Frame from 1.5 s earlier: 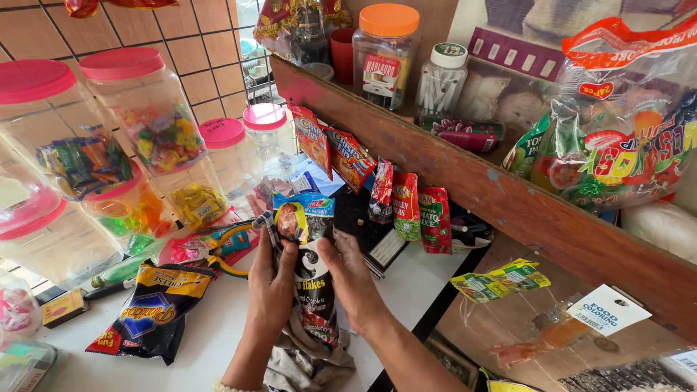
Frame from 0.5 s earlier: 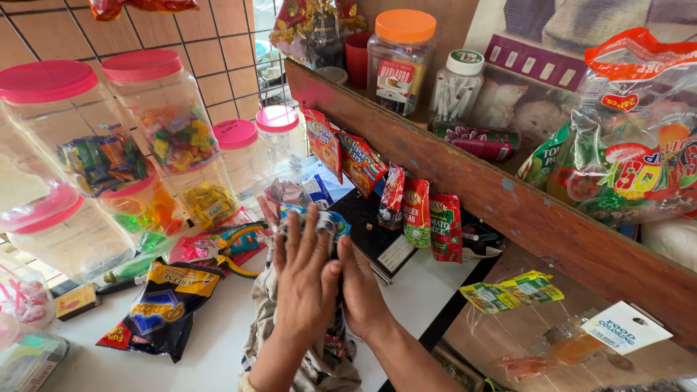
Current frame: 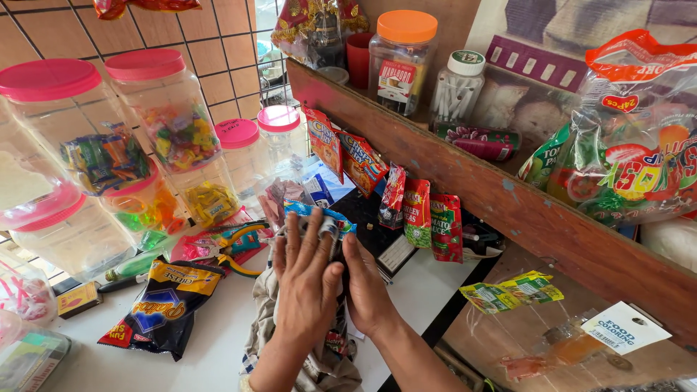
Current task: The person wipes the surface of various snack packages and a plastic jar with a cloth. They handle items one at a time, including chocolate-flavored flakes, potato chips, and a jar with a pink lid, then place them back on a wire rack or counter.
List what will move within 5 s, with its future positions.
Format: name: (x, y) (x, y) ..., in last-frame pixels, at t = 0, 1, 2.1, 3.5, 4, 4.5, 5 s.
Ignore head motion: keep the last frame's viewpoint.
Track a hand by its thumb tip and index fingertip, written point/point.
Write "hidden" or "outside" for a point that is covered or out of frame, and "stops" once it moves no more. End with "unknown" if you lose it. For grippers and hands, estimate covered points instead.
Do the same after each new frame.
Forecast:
choco flakes snack bag with lion picture: (332, 261) (342, 253) (337, 246) (350, 267) (344, 262) (349, 256) (336, 251)
beige and checkered cloth: (274, 321) (276, 333) (274, 323) (273, 322) (272, 317) (273, 334) (310, 350)
left hand: (339, 263)/(327, 229) (332, 285)/(304, 253) (341, 286)/(323, 246) (362, 283)/(340, 240) (353, 273)/(328, 230) (333, 291)/(303, 260) (281, 255)/(297, 262)
right hand: (353, 238)/(323, 228) (388, 217)/(350, 208) (334, 250)/(344, 208) (366, 236)/(335, 216) (374, 233)/(331, 213) (407, 210)/(365, 188) (363, 261)/(338, 230)

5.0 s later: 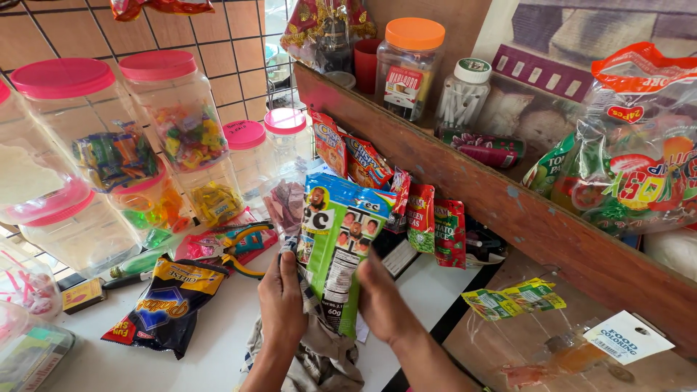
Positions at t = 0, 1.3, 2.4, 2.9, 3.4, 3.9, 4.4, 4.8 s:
choco flakes snack bag with lion picture: (341, 250) (362, 221) (347, 251) (351, 246) (335, 262) (337, 234) (343, 246) (341, 262)
beige and checkered cloth: (314, 348) (288, 327) (280, 323) (285, 312) (316, 349) (281, 316) (278, 318) (308, 345)
left hand: (286, 253)/(301, 261) (347, 308)/(310, 262) (354, 288)/(332, 235) (373, 293)/(351, 241) (323, 263)/(314, 246) (351, 294)/(339, 251) (361, 283)/(336, 247) (323, 246)/(322, 250)
right hand: (369, 261)/(343, 229) (382, 218)/(354, 208) (364, 243)/(340, 231) (372, 248)/(333, 241) (366, 228)/(367, 201) (332, 244)/(351, 195) (361, 238)/(333, 212) (361, 251)/(328, 242)

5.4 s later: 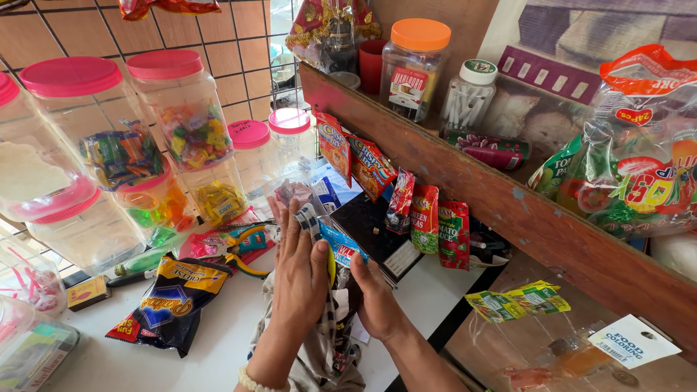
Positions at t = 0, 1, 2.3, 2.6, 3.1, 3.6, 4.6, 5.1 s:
choco flakes snack bag with lion picture: (341, 274) (328, 252) (343, 281) stops
beige and checkered cloth: (313, 346) (308, 349) (285, 342) stops
pink floral spray bottle: (489, 150) hidden hidden (521, 111) (555, 56) (487, 146) stops
left hand: (322, 238)/(317, 234) (245, 245)/(260, 251) (438, 120)/(443, 95) (447, 111)/(452, 88) (446, 136)/(450, 110) (364, 196)/(365, 180) (272, 317)/(247, 294) (259, 381)/(241, 366)
right hand: (362, 254)/(330, 242) (412, 229)/(374, 204) (443, 132)/(425, 117) (500, 83)/(534, 37) (491, 85)/(551, 36) (401, 164)/(417, 128) (326, 316)/(320, 255) (303, 327)/(297, 280)

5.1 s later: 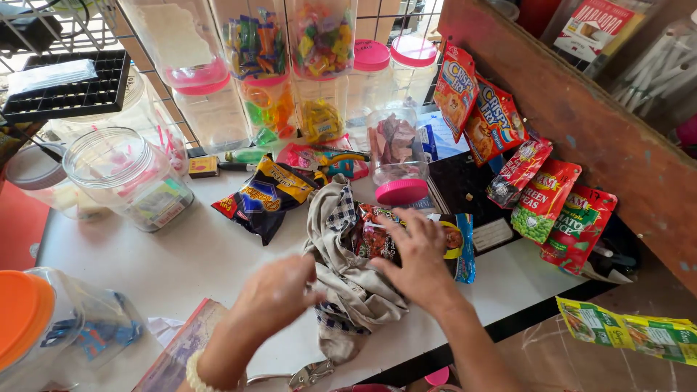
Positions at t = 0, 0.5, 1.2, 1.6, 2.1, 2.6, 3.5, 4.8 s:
choco flakes snack bag with lion picture: (408, 240) (408, 240) (419, 238) (408, 244) (395, 190) (343, 215) (333, 216) (344, 207)
metal hole punch pliers: (296, 377) (296, 377) (299, 308) (325, 271) (319, 257) (318, 289) (305, 275) (280, 291)
left hand: (322, 296)/(309, 277) (292, 271)/(286, 261) (288, 314)/(288, 301) (309, 250)/(328, 248) (310, 267)/(317, 242) (341, 298)/(337, 295) (335, 277)/(329, 280) (290, 310)/(272, 289)
right hand: (372, 266)/(379, 221) (310, 370)/(313, 354) (458, 225)/(481, 210) (454, 236)/(443, 232) (424, 202)/(424, 182) (358, 240)/(355, 230) (293, 318)/(309, 271) (358, 216)/(346, 212)

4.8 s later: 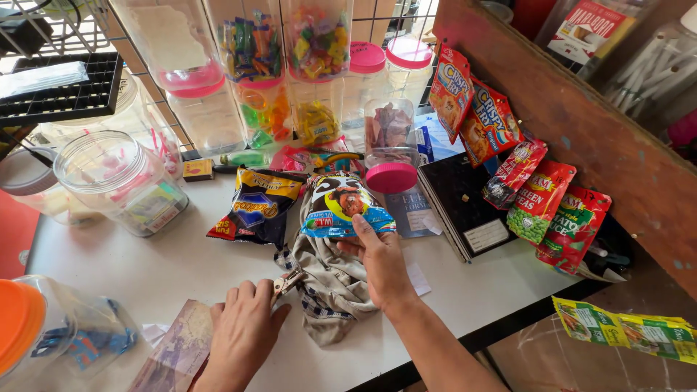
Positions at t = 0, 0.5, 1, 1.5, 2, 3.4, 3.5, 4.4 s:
choco flakes snack bag with lion picture: (343, 207) (385, 213) (423, 226) (442, 237) (384, 232) (420, 247) (410, 240) (416, 211)
beige and checkered cloth: (330, 281) (355, 274) (346, 276) (379, 214) (331, 273) (332, 235) (328, 235) (349, 233)
metal hole punch pliers: (279, 289) (263, 307) stops
left hand: (289, 309)/(271, 289) (348, 267)/(334, 225) (318, 226)/(315, 222) (428, 253)/(426, 215) (307, 179)/(321, 191) (421, 242)/(407, 212) (401, 221)/(388, 188) (406, 251)/(396, 207)
right hand: (357, 216)/(345, 212) (413, 216)/(399, 219) (473, 221)/(458, 211) (431, 231)/(415, 220) (449, 226)/(429, 212) (452, 226)/(412, 230) (460, 222)/(412, 218) (436, 210)/(419, 169)

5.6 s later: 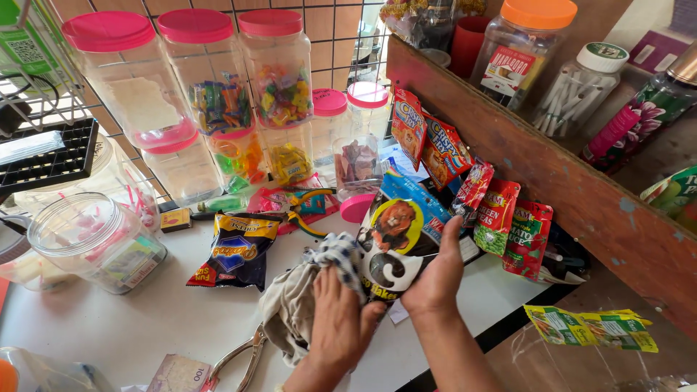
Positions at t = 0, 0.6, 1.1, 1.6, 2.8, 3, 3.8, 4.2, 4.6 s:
choco flakes snack bag with lion picture: (394, 240) (344, 249) (383, 263) (393, 259) (382, 255) (370, 226) (388, 252) (382, 235) (405, 226)
beige and checkered cloth: (305, 294) (282, 311) (302, 287) (310, 279) (301, 281) (317, 288) (294, 311) (292, 306) (302, 286)
left hand: (382, 301)/(359, 266) (360, 254)/(334, 239) (374, 287)/(365, 261) (397, 286)/(376, 236) (377, 266)/(361, 237) (408, 322)/(392, 291) (353, 259)/(341, 261) (339, 244)/(337, 249) (371, 287)/(360, 266)
right hand: (457, 218)/(412, 200) (384, 226)/(404, 199) (419, 232)/(376, 213) (429, 233)/(375, 208) (411, 239)/(372, 214) (415, 236)/(375, 213) (459, 207)/(405, 189) (384, 254)/(373, 241) (403, 231)/(391, 224)

